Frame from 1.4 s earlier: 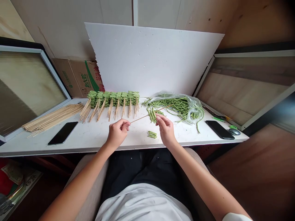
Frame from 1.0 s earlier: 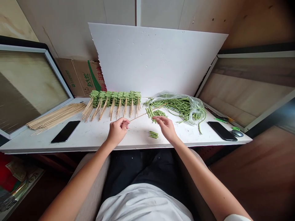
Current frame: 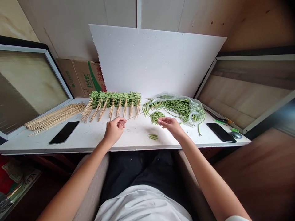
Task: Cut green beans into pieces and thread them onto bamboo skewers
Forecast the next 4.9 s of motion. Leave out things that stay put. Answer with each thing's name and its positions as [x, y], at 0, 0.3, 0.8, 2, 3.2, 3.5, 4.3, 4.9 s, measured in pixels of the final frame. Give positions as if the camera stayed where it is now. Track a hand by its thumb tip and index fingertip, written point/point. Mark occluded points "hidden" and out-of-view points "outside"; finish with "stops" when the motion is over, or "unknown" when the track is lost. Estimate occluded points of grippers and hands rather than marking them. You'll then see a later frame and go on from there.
bamboo skewer with green bean pieces: [133, 117] [135, 117] [135, 118] [135, 119] [136, 120] [138, 121] [139, 121] [133, 117]
short green bean piece: [147, 111] [150, 112] [150, 115] [150, 116] [151, 118] [153, 118] hidden hidden
short green bean piece: [159, 121] [166, 113] [170, 111] [168, 112] [167, 112] [165, 113] [157, 117] [149, 110]
right hand: [157, 121]/[158, 120] [168, 113]/[165, 113] [171, 110]/[170, 111] [170, 111]/[167, 111] [167, 112]/[165, 111] [164, 114]/[162, 114] [158, 118]/[156, 117] [155, 134]/[154, 135]

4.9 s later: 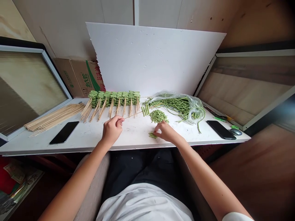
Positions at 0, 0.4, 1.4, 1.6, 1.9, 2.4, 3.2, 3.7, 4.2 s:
bamboo skewer with green bean pieces: [132, 116] [133, 116] [138, 119] [138, 119] [138, 118] [137, 119] [137, 119] [137, 120] [139, 121]
short green bean piece: [148, 109] [149, 109] [154, 114] [154, 115] [154, 114] [154, 115] hidden hidden hidden
short green bean piece: [153, 133] [164, 113] [172, 106] [169, 109] [172, 107] [171, 107] [170, 109] [168, 109] [165, 112]
left hand: [121, 120]/[123, 121] [122, 120]/[124, 121] [126, 122]/[127, 124] [126, 122]/[127, 124] [126, 122]/[127, 124] [125, 122]/[127, 124] [125, 122]/[126, 124] [124, 123]/[127, 125] [126, 124]/[129, 126]
right hand: [155, 133]/[153, 133] [164, 114]/[163, 113] [172, 108]/[169, 109] [171, 110]/[169, 110] [172, 108]/[170, 109] [172, 109]/[170, 109] [170, 110]/[169, 110] [169, 110]/[169, 111] [165, 113]/[165, 115]

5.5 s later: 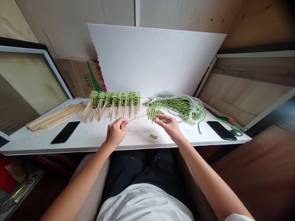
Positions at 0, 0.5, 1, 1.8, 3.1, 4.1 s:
short green bean piece: [153, 138] [153, 136] [154, 132] [170, 111] [169, 112] [165, 114]
right hand: [155, 121]/[155, 118] [155, 136]/[155, 137] [156, 134]/[153, 133] [172, 111]/[170, 111] [170, 112]/[169, 113] [165, 113]/[165, 114]

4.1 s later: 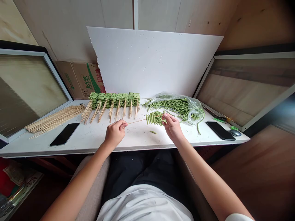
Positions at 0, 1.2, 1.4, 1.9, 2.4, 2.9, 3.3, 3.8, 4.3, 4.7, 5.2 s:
short green bean piece: [164, 115] [152, 113] [153, 113] [155, 115] hidden hidden hidden hidden hidden hidden hidden
short green bean piece: [153, 132] [154, 131] [155, 131] [169, 111] [169, 111] [168, 111] [168, 111] [168, 112] [168, 112] [166, 113] [166, 114]
right hand: [164, 114]/[164, 115] [154, 132]/[154, 133] [155, 130]/[155, 131] [171, 112]/[168, 114] [170, 112]/[169, 114] [170, 112]/[168, 115] [170, 112]/[169, 115] [169, 112]/[169, 115] [168, 113]/[168, 115] stops

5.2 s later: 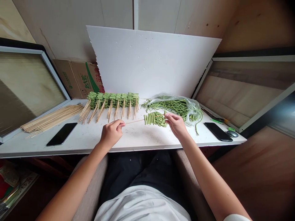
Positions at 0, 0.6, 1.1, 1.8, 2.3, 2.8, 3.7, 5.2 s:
short green bean piece: [165, 114] [162, 114] [160, 118] [158, 119] [158, 121] [158, 122] [154, 123] [150, 120]
right hand: [165, 114]/[165, 115] [162, 115]/[162, 117] [160, 117]/[160, 118] [160, 117]/[159, 120] [158, 119]/[158, 121] [158, 119]/[158, 122] [154, 121]/[155, 125] [151, 124]/[149, 123]

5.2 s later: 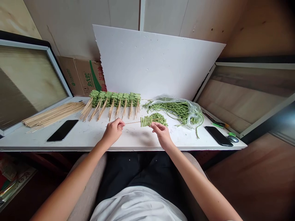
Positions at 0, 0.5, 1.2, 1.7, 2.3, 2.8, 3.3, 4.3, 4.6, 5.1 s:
bamboo skewer with green bean pieces: [133, 123] [120, 125] [117, 128] [118, 128] [108, 130] stops
short green bean piece: [151, 121] [138, 125] [135, 127] [135, 128] [132, 127] [132, 127] [132, 127] hidden hidden hidden
long green bean: hidden [179, 105] [176, 93] [191, 70] [156, 68] [149, 100] [141, 124] [119, 129] stops
left hand: [121, 124]/[123, 126] [113, 126]/[114, 127] [111, 127]/[112, 129] [111, 128]/[112, 129] [136, 128]/[129, 107] [112, 116]/[118, 114] [114, 128]/[117, 122] [143, 129]/[146, 129] [144, 129]/[144, 135] [141, 131]/[143, 136]
right hand: [152, 124]/[150, 124] [178, 109]/[176, 105] [175, 94]/[174, 95] [185, 62]/[185, 66] [154, 52]/[153, 62] [149, 86]/[149, 94] [155, 114]/[154, 118] [147, 128]/[147, 127] [147, 128]/[145, 131] [145, 129]/[145, 132]

